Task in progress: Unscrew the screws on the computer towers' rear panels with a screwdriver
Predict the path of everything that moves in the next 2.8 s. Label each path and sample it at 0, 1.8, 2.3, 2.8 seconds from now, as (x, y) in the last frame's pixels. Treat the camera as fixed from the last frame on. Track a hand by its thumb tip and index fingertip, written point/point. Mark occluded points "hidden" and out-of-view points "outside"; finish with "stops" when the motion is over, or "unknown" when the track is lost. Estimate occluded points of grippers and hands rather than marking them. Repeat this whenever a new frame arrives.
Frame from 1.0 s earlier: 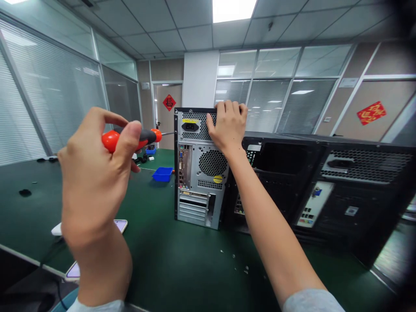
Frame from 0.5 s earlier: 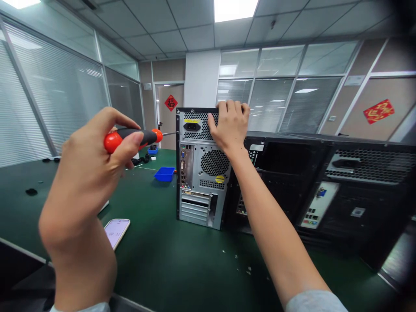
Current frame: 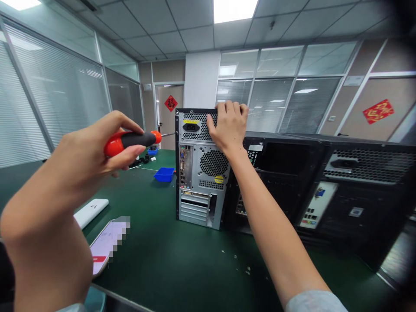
left hand: (141, 146)/(135, 135) (133, 155)/(131, 143) unknown

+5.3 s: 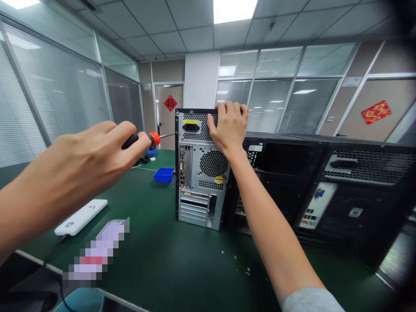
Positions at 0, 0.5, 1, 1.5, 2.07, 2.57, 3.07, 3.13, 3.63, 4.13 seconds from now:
orange and black screwdriver: hidden (138, 142) (142, 141) (144, 139) (145, 140) (146, 141) (147, 140) (148, 140) (152, 138) (153, 137)

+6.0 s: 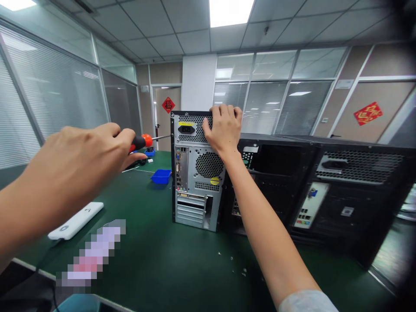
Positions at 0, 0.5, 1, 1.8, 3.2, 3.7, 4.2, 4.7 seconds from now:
left hand: (139, 163)/(126, 155) (141, 149)/(121, 156) (124, 143)/(125, 154) (117, 144)/(139, 152) unknown

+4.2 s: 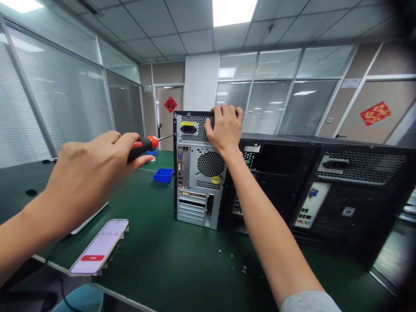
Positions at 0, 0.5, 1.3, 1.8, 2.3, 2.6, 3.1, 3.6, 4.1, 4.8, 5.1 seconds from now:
left hand: (148, 156)/(131, 147) (145, 154)/(135, 149) (114, 143)/(141, 144) (115, 143)/(145, 144) (118, 141)/(142, 148) (115, 143)/(143, 151) (138, 158)/(147, 139) (118, 145)/(137, 142) (148, 147)/(131, 128) (143, 149)/(124, 149) (142, 150)/(129, 148)

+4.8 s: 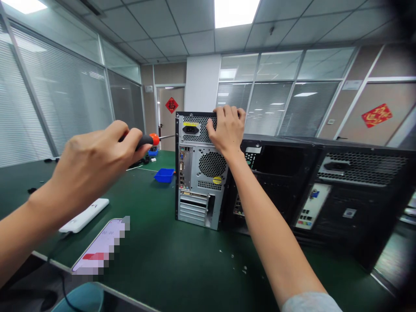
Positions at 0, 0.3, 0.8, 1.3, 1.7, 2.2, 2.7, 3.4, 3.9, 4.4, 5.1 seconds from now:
orange and black screwdriver: (146, 140) (148, 142) (149, 141) (149, 141) (149, 141) (148, 140) (146, 142) (137, 144) (133, 150) (133, 151) (145, 148)
left hand: (148, 148)/(129, 148) (147, 150)/(133, 148) (140, 148)/(136, 145) (124, 144)/(141, 146) (120, 144)/(138, 148) (120, 141)/(137, 150) (127, 150)/(137, 150) (151, 172)/(158, 137) (132, 146)/(114, 141) (134, 139)/(124, 148) (150, 149)/(140, 141)
right hand: (210, 119)/(213, 114) (210, 119)/(213, 114) (210, 119)/(213, 113) (210, 120)/(213, 114) (211, 120)/(213, 114) (210, 121)/(213, 113) (172, 152)/(166, 134) (142, 147)/(133, 140) (137, 147)/(128, 139) (143, 152)/(133, 137) (151, 158)/(144, 142)

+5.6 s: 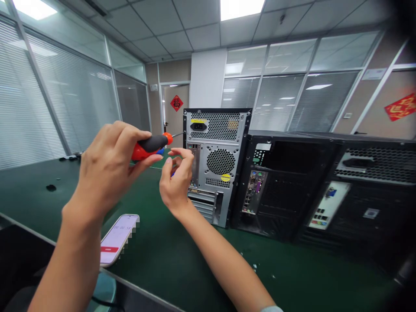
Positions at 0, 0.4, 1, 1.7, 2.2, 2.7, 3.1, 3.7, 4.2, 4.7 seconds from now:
orange and black screwdriver: (154, 144) (154, 144) (154, 151) (154, 149) (155, 148) (158, 151) stops
left hand: (162, 159)/(149, 137) (156, 159)/(147, 137) (153, 162)/(155, 143) (166, 166)/(150, 140) (167, 155)/(135, 141) (166, 154)/(145, 151) (166, 154)/(145, 139) (159, 154)/(152, 139) (162, 155)/(140, 142) (162, 159)/(151, 143)
right hand: (167, 160)/(170, 150) (168, 137)/(155, 150) (158, 135)/(149, 148) (162, 143)/(152, 142) (161, 142)/(159, 146) (164, 142)/(161, 150) (165, 142)/(164, 145) (166, 146)/(164, 144) (165, 148)/(162, 149) (166, 144)/(161, 146)

